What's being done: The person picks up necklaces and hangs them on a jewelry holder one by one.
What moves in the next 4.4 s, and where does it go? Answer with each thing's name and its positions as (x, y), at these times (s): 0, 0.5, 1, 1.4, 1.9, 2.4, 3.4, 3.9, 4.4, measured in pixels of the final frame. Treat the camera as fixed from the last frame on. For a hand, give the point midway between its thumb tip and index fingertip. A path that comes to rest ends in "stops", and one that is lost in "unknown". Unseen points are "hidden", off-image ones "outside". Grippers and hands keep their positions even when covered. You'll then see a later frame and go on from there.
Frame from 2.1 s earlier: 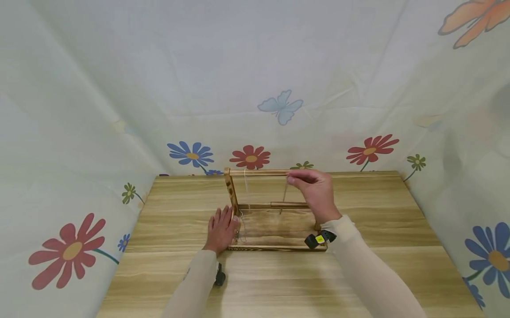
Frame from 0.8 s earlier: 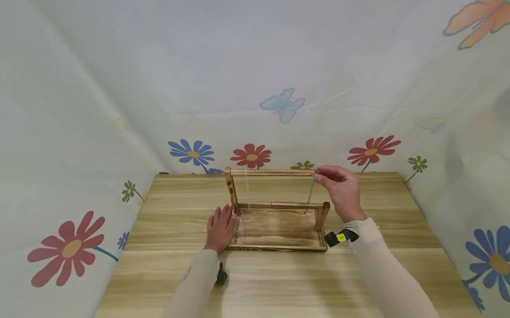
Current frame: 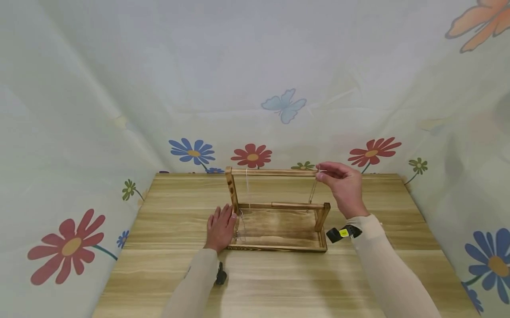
gold chain necklace with pendant: (312, 190) (313, 187) (307, 185) (304, 190) (291, 187) (281, 187) (261, 191) (267, 192) (265, 186)
right hand: (311, 168) (311, 165) (310, 167) (305, 168) (293, 169) (279, 170) (259, 174) (261, 180) (256, 196)

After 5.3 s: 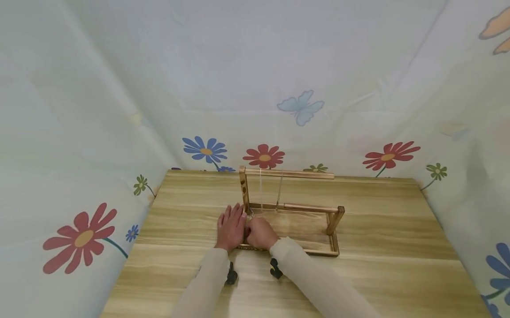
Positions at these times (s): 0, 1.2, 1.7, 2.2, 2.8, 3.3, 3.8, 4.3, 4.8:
thin silver chain necklace: hidden (252, 232) (250, 230) (251, 226) (255, 223) (261, 221) (264, 215) (270, 204) (278, 199)
right hand: (243, 235) (242, 227) (239, 217) (240, 208) (246, 201) (252, 195) (256, 188) (262, 182) (273, 175)

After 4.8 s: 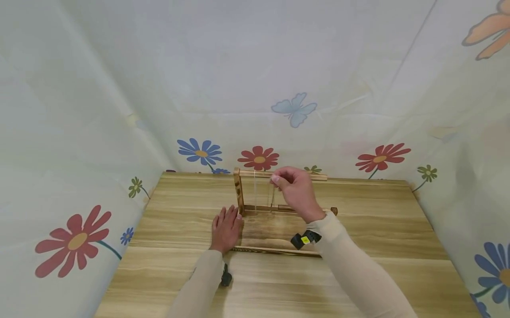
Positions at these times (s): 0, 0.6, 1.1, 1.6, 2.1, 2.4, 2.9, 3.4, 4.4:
thin silver chain necklace: (272, 200) (283, 197) (291, 195) (302, 196) (315, 195) (322, 194) (327, 195) (325, 193) (316, 193)
right hand: (266, 176) (276, 174) (287, 174) (301, 174) (314, 172) (321, 172) (328, 170) (328, 168) (318, 168)

